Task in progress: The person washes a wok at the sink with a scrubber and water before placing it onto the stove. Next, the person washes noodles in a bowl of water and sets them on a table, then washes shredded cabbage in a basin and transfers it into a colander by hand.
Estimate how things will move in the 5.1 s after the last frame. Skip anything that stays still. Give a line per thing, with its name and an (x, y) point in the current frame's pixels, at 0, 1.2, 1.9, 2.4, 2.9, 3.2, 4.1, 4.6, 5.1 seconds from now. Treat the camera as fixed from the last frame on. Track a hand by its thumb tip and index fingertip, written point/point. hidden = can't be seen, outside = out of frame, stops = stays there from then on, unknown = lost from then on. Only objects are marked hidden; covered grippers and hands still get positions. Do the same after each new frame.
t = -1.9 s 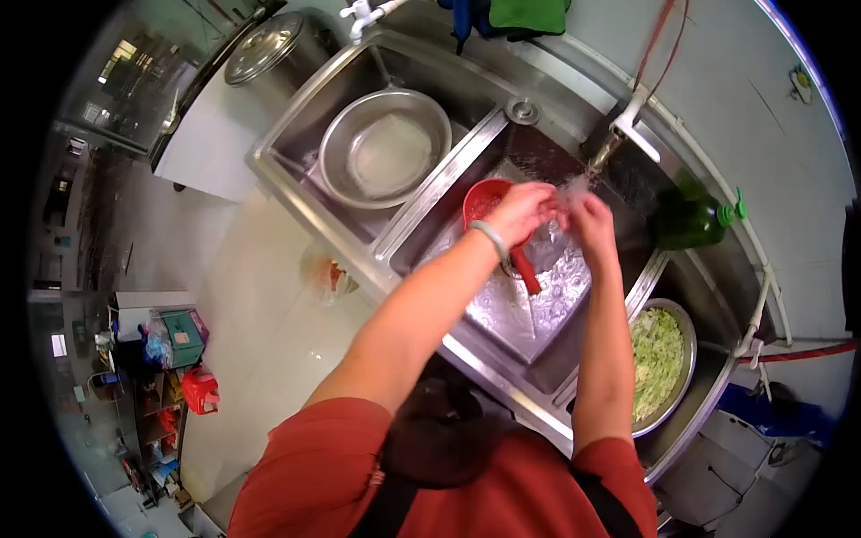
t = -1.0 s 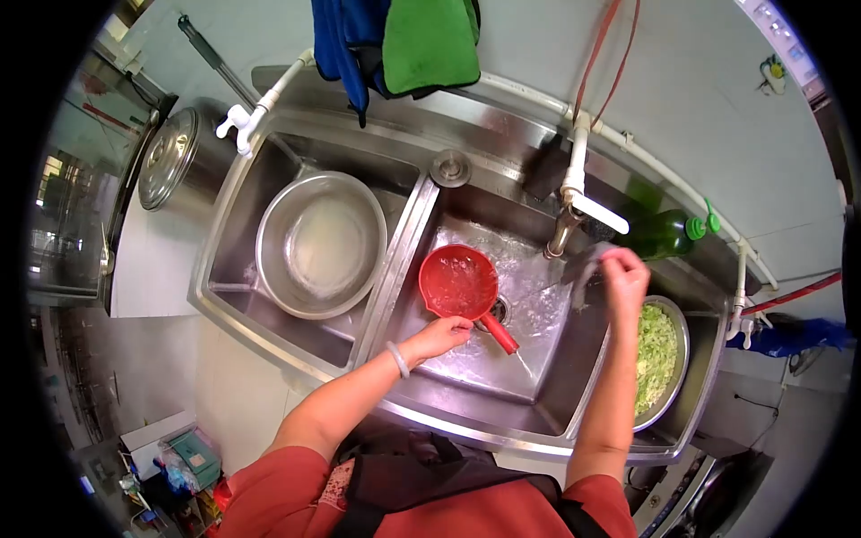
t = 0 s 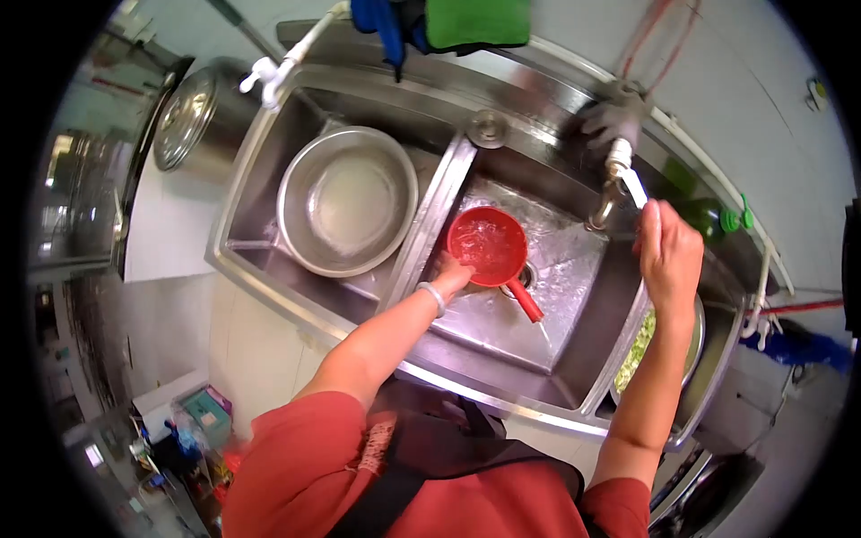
large steel bowl: (347, 202) (347, 202) (347, 202) (347, 202) (350, 203) (348, 203) (291, 195) (316, 284) (348, 329)
bundle of white noodles: (354, 204) (354, 204) (350, 198) (340, 203) (361, 210) (362, 211) (398, 282) stops
red plastic water scoop: (487, 246) (548, 237) stops
left hand: (473, 266)/(464, 248) (325, 194)/(310, 172) (342, 188)/(344, 186) (335, 202)/(326, 193) (345, 213)/(329, 203) (340, 213)/(325, 204) (232, 217)/(232, 206) (248, 303)/(242, 292) (278, 364)/(268, 352)
right hand: (651, 207)/(646, 222) (361, 221)/(384, 223) (333, 172)/(347, 186) (347, 200)/(358, 188) (401, 183)/(420, 173) (401, 186)/(422, 169) (383, 186)/(390, 181) (429, 267)/(441, 250) (392, 321)/(409, 287)

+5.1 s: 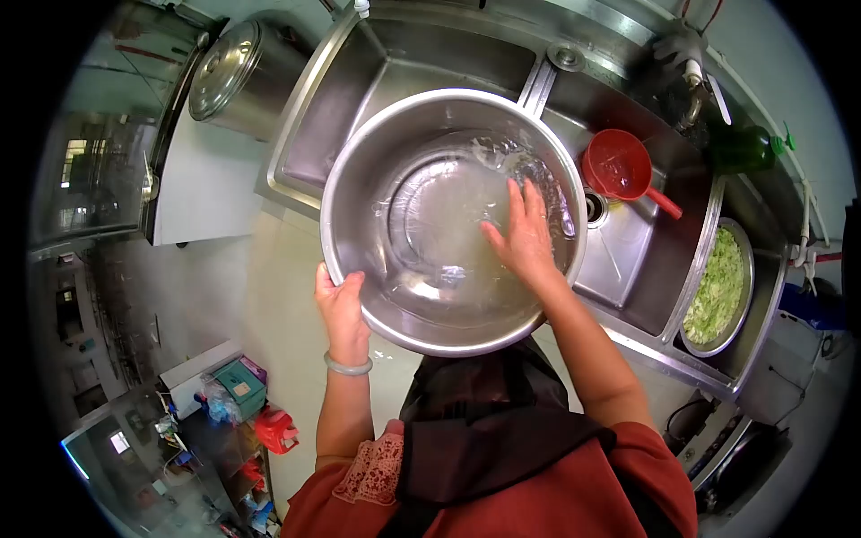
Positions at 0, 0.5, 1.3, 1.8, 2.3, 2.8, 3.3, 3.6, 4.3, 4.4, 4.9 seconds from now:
large steel bowl: (453, 222) (456, 225) (488, 239) (499, 244) (535, 258) (571, 263) (595, 269) (622, 279) (620, 277) (577, 269) (448, 247)
bundle of white noodles: (464, 222) (466, 212) (457, 193) (453, 194) (454, 200) (458, 201) (460, 204) (464, 204) (464, 205) (461, 207) (478, 236)
left hand: (359, 273)/(347, 259) (366, 280)/(351, 267) (397, 289)/(373, 279) (409, 289)/(385, 278) (460, 291)/(434, 284) (508, 294)/(486, 285) (542, 296)/(524, 290) (581, 298)/(566, 294) (574, 317)/(560, 311) (504, 318)/(486, 318) (367, 317)/(359, 301)
right hand: (496, 220)/(519, 178) (451, 220)/(503, 184) (456, 231)/(497, 193) (458, 231)/(498, 194) (465, 226)/(505, 192) (473, 220)/(510, 189) (479, 220)/(512, 188) (484, 223)/(507, 186) (480, 222)/(504, 191) (472, 231)/(504, 196) (715, 123)/(712, 138)

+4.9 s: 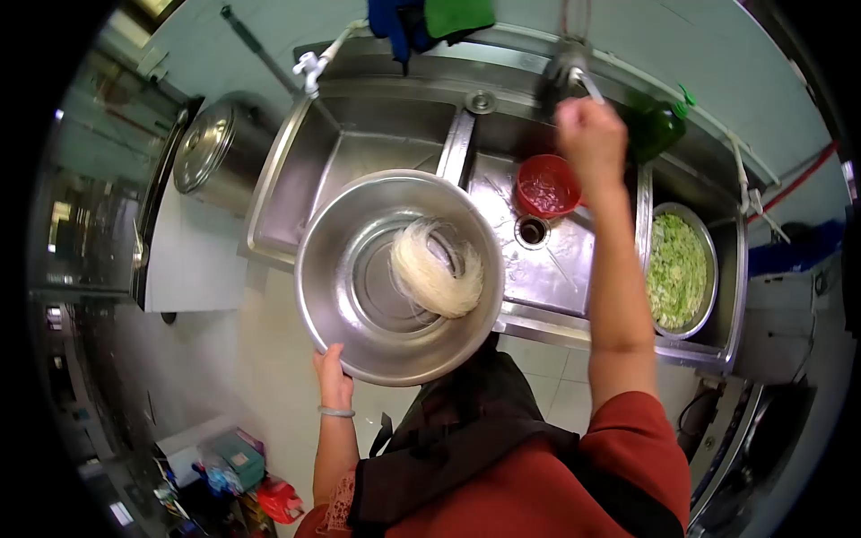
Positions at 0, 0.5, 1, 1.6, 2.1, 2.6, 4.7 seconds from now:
large steel bowl: (400, 277) (391, 290) (386, 386) outside outside outside hidden
white faucet lever: (589, 86) (579, 72) hidden hidden hidden hidden hidden
left hand: (337, 344)/(330, 332) (371, 359)/(378, 350) (413, 477)/(404, 460) outside outside outside outside
right hand: (568, 104)/(575, 118) (581, 86)/(572, 87) (495, 331)/(494, 324) outside outside outside outside

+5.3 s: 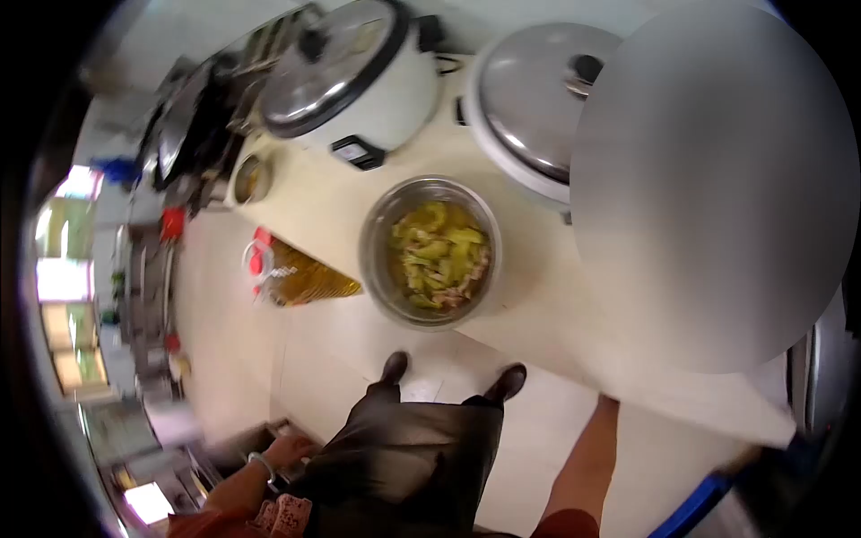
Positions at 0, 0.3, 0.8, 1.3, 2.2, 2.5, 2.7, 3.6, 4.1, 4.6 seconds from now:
red plastic colander: (603, 362) (609, 379) (619, 407) (486, 485) (142, 333) (139, 319) (131, 307) (139, 251) (142, 231) (145, 233)
round metal wok lid: (179, 128) (179, 128) (179, 128) (179, 128) (179, 128) (179, 128) (179, 128) (159, 135) (133, 129) (121, 176)
left hand: (311, 447)/(310, 441) (339, 456)/(338, 451) (328, 471)/(330, 465) (267, 457)/(272, 452) (150, 378)/(157, 372) (141, 356)/(144, 351) (134, 336)/(134, 334) (136, 269)/(140, 267) (136, 253)/(136, 252) (139, 253)/(139, 253)
right hand: (615, 370)/(614, 368) (624, 355)/(621, 350) (627, 418)/(626, 409) (493, 511)/(506, 513) (141, 336)/(147, 327) (128, 259)/(132, 248) (123, 212)/(124, 195) (158, 127)/(162, 113) (115, 128)/(119, 110) (105, 163)/(108, 147)

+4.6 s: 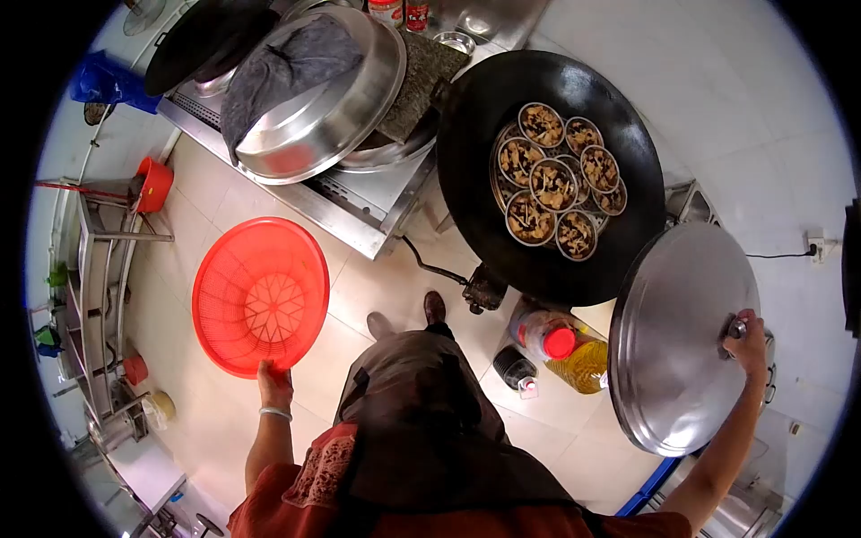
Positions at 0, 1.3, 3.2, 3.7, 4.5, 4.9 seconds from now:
red plastic colander: (260, 297) (274, 370) (127, 445) (84, 385) (70, 326) (72, 324)
round metal wok lid: (686, 339) (538, 163) (131, 507) hidden hidden hidden
left hand: (268, 359)/(270, 359) (300, 430)/(303, 427) (135, 458)/(137, 456) (91, 403)/(91, 402) (70, 357)/(71, 355) (71, 351)/(75, 353)
right hand: (733, 342)/(743, 318) (587, 151)/(594, 125) (103, 364)/(104, 366) (83, 323)/(81, 325) (81, 245)/(85, 229) (85, 278)/(85, 264)

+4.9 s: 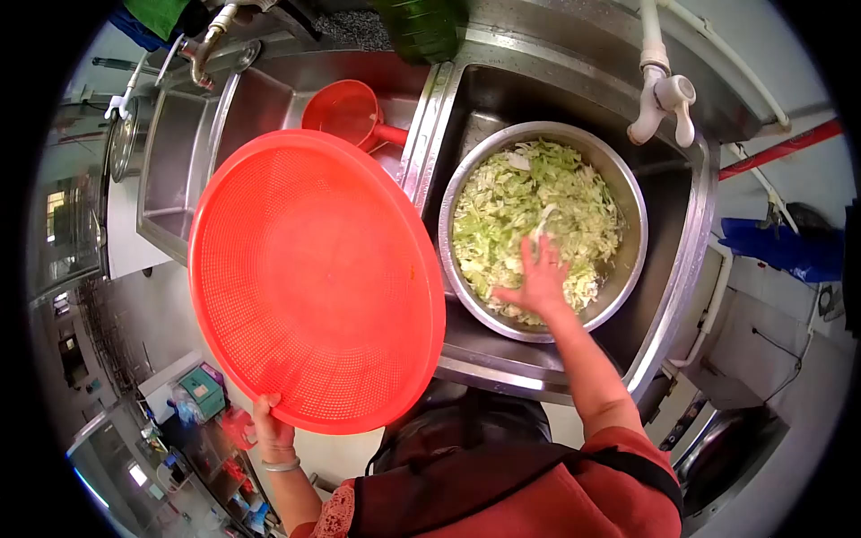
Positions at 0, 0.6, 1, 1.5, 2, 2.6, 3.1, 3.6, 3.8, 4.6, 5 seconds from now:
red plastic colander: (318, 281) (343, 277) (365, 279) (357, 300) stops
handful of shredded cabbage: hidden (561, 245) (545, 271) (368, 303) (368, 303) (368, 303) (368, 303) (368, 303) (368, 303) hidden hidden
handful of shredded cabbage: hidden hidden hidden hidden hidden hidden (540, 262) (567, 232) (580, 220) (388, 291) (388, 294)
left hand: (274, 400)/(270, 371) (283, 400)/(276, 370) (292, 386)/(290, 359) (293, 403)/(290, 378) (280, 418)/(240, 410) (543, 223)/(516, 191) (536, 236)/(510, 252) (570, 238)/(574, 241) (594, 252)/(592, 249) (372, 341)/(337, 322) (582, 406)/(589, 379)
right hand: (500, 290)/(528, 238) (565, 255)/(568, 237) (525, 349)/(536, 287) (588, 223)/(589, 206) (553, 258)/(551, 235) (550, 207)/(538, 184) (548, 250)/(568, 226) (581, 235)/(582, 227) (605, 240)/(603, 228) (431, 397)/(431, 346) (582, 227)/(581, 218)

